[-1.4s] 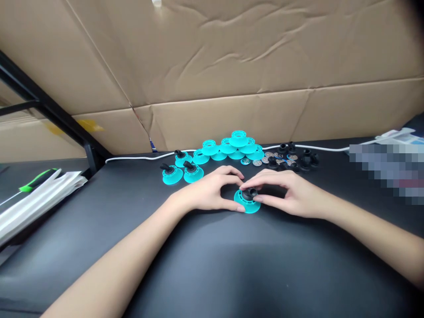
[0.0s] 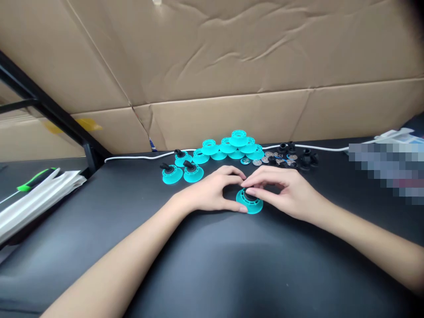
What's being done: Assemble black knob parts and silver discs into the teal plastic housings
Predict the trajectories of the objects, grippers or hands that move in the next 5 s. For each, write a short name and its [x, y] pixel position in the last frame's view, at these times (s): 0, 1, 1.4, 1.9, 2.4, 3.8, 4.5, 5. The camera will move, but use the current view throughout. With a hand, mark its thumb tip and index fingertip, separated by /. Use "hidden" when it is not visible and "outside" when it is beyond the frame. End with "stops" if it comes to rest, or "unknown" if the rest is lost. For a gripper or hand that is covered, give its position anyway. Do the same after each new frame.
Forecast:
left hand: [247, 213]/[250, 193] [247, 214]/[249, 193] [245, 214]/[246, 197] [247, 217]/[251, 198] [248, 217]/[253, 197] [246, 218]/[256, 199] [251, 217]/[260, 195] [253, 217]/[258, 193]
right hand: [249, 192]/[242, 188] [246, 197]/[256, 198] [252, 202]/[243, 195] [247, 197]/[240, 197] [248, 196]/[272, 197] [250, 196]/[244, 197] [257, 200]/[255, 197] [260, 206]/[254, 200]

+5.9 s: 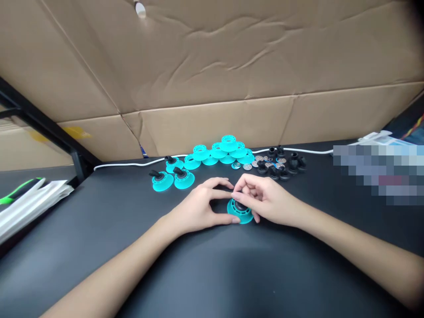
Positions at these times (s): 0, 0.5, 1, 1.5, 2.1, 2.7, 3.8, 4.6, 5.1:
teal plastic housing: [240, 212] [239, 212] [241, 214] [240, 216] [239, 213] [194, 201] hidden hidden [160, 194]
black knob part: [241, 203] [244, 199] [242, 205] [240, 206] [237, 203] hidden hidden hidden [163, 191]
teal plastic housing: [229, 143] [229, 143] [229, 143] [229, 143] [229, 143] [229, 143] [228, 145] [225, 186] [227, 196]
left hand: [240, 225]/[243, 201] [240, 223]/[242, 200] [238, 226]/[242, 200] [236, 226]/[242, 203] [238, 224]/[240, 201] [197, 199]/[206, 199] [221, 157]/[230, 142] [224, 194]/[231, 183] [230, 206]/[233, 185]
right hand: [232, 199]/[237, 199] [235, 207]/[247, 203] [246, 209]/[236, 207] [236, 215]/[243, 210] [235, 211]/[242, 205] [239, 200]/[247, 198] [238, 211]/[253, 216] [245, 187]/[255, 196] [245, 181]/[243, 166]

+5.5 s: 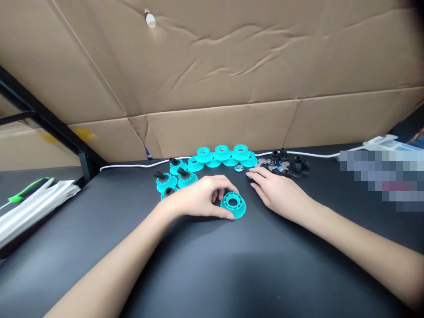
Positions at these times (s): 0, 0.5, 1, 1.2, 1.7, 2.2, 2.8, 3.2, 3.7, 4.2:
silver disc: [250, 180] [249, 186] [249, 186] [250, 186] [249, 187] [248, 189] [250, 186] [250, 192] [251, 191] [251, 186]
left hand: [237, 222]/[239, 198] [237, 230]/[240, 205] stops
right hand: [254, 183]/[247, 178] [253, 188]/[246, 183] [254, 189]/[247, 185] [254, 189]/[247, 185] [254, 188]/[249, 189] [252, 192]/[247, 189] [255, 187]/[249, 183] [250, 197]/[248, 191] [253, 193]/[246, 190] [257, 185]/[244, 186]

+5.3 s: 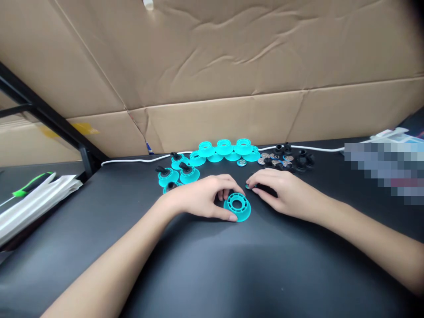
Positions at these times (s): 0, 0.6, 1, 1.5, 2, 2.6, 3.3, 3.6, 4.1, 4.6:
silver disc: [250, 185] [251, 184] [252, 184] [254, 183] [253, 182] [255, 182] [254, 177] [252, 180] [246, 185] [241, 204]
right hand: [257, 189]/[248, 191] [257, 187]/[250, 189] [264, 181]/[260, 192] [259, 184]/[248, 184] [258, 184]/[250, 186] [255, 180]/[261, 183] [255, 177]/[259, 171] [255, 180]/[258, 175] [254, 190]/[246, 188] [251, 204]/[243, 207]

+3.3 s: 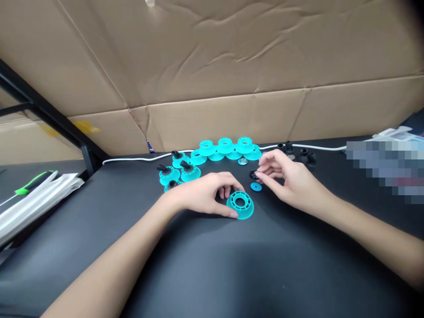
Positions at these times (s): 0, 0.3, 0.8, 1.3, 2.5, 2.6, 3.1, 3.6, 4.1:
silver disc: [256, 176] [254, 178] [247, 183] [243, 202] [243, 203] [243, 204] [243, 203] [243, 202] [244, 198]
right hand: [257, 176]/[261, 169] [257, 178]/[259, 173] [255, 188]/[247, 187] [252, 202]/[244, 205] unknown

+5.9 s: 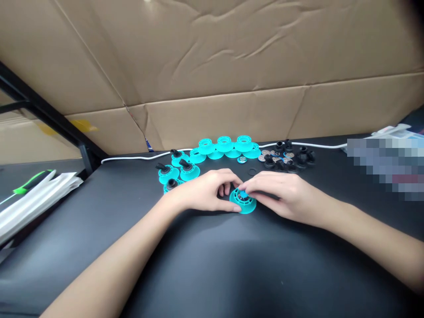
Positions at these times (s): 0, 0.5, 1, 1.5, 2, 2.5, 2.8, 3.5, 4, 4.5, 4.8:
thin black O-ring: [252, 170] [252, 170] [252, 176] [251, 180] [248, 179] [243, 192] hidden hidden hidden hidden hidden
left hand: [243, 214]/[243, 193] [243, 215]/[244, 192] [242, 213]/[245, 191] [242, 213]/[244, 192] [242, 212]/[246, 192] [242, 211]/[245, 193] [242, 211]/[246, 193] [242, 210]/[245, 192] [239, 208]/[243, 184] [238, 206]/[243, 190] [237, 206]/[246, 191]
right hand: [255, 197]/[242, 195] [253, 205]/[245, 206] [259, 180]/[247, 178] [258, 184]/[252, 185] [257, 183]/[248, 181] [256, 195]/[242, 199] [258, 197]/[242, 201] [255, 201]/[241, 204] [260, 196]/[243, 198] [254, 205]/[243, 200] [256, 201]/[241, 202]

